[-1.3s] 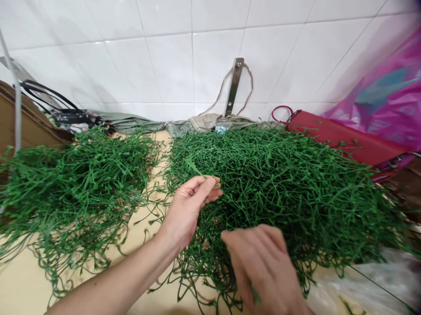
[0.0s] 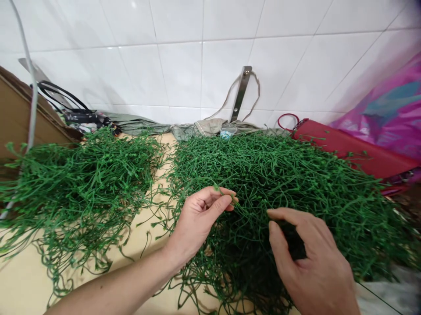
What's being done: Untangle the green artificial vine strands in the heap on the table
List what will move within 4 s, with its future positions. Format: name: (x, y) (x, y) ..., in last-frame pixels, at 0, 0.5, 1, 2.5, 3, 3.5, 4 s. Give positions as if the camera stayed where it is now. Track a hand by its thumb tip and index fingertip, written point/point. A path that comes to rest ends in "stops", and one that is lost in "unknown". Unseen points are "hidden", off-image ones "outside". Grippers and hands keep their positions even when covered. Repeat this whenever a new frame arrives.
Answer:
green vine strand: (230, 198) (243, 215) (244, 216) hidden hidden hidden hidden
left hand: (237, 196)/(234, 203) (248, 212)/(246, 212) (231, 193)/(238, 193) (200, 136)/(200, 130) (218, 187)/(219, 184) (212, 178)/(208, 179) (224, 189)/(217, 192)
right hand: (274, 223)/(270, 214) (254, 226)/(250, 232) (258, 232)/(257, 246) (263, 228)/(251, 231) (260, 222)/(251, 221) (242, 226)/(240, 212) (292, 227)/(276, 206)

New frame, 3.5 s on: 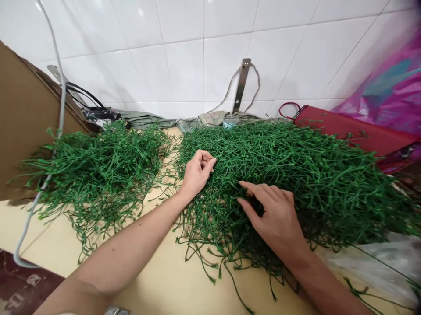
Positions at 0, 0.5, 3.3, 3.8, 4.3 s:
left hand: (215, 160)/(211, 161) (225, 166)/(219, 170) (205, 150)/(214, 155) (234, 172)/(236, 179) (226, 168)/(230, 162)
right hand: (242, 196)/(240, 185) (284, 189)/(270, 173) (238, 213)/(227, 204) (233, 216)/(223, 216) (235, 211)/(226, 198)

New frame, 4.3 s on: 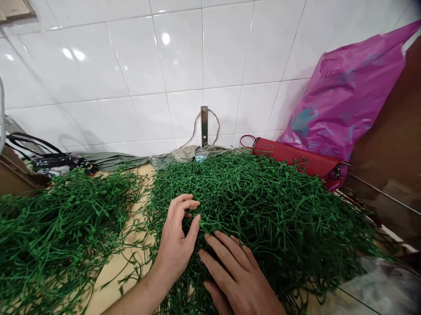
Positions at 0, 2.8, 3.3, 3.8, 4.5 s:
large heap of green vine strands: (257, 219) (248, 199) (255, 208) (248, 199) (238, 201)
left hand: (195, 214)/(199, 206) (140, 195)/(163, 196) (186, 214)/(181, 199) (182, 209)/(179, 204) (208, 236)/(189, 195)

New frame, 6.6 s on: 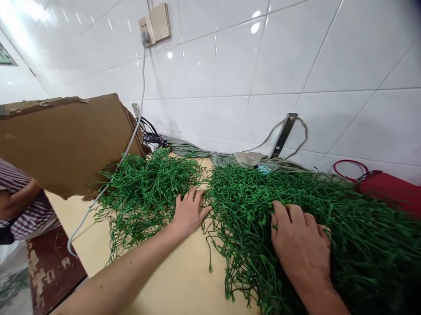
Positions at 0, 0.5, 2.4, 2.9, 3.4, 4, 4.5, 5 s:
large heap of green vine strands: (309, 232) (299, 220) (292, 236) (292, 236) (292, 236) (292, 236) (292, 236) (308, 233)
left hand: (210, 205)/(204, 191) (207, 196)/(201, 185) (209, 183)/(213, 175) (237, 182)/(237, 181) (263, 161)/(266, 160) (251, 176)/(254, 176) (267, 218)/(268, 207) (251, 157)/(248, 157)

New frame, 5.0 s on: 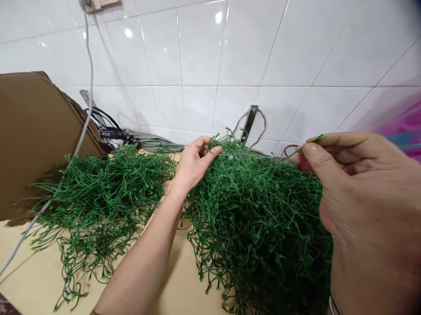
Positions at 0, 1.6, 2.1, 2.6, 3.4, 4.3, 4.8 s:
large heap of green vine strands: (270, 219) (285, 237) stops
small bunch of green vine strands: hidden hidden hidden hidden (298, 244) (236, 229) (244, 236)
left hand: (220, 149)/(217, 149) (199, 191)/(202, 190) (143, 188)/(150, 178) (204, 184)/(206, 182) (216, 220)/(220, 208) (185, 211)/(195, 194) (161, 206)/(172, 191)

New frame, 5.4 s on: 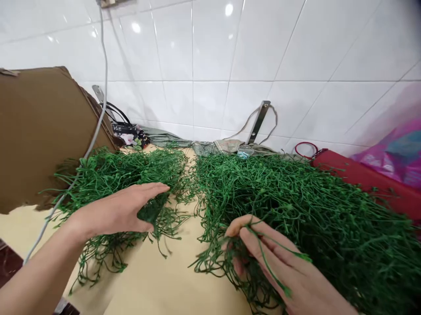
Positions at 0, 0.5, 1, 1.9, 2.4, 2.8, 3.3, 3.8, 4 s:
small bunch of green vine strands: (253, 236) (293, 197) (278, 175) (293, 184) (291, 181) (314, 232) (295, 188) (310, 228) (299, 183)
left hand: (150, 223)/(171, 188) (289, 185)/(288, 195) (264, 147)/(263, 157) (290, 176)/(285, 183) (284, 184)/(285, 193) (307, 209)/(301, 222) (295, 191)/(288, 203) (317, 193)/(315, 205) (300, 180)/(300, 187)
right hand: (246, 240)/(228, 234) (267, 192)/(262, 214) unknown

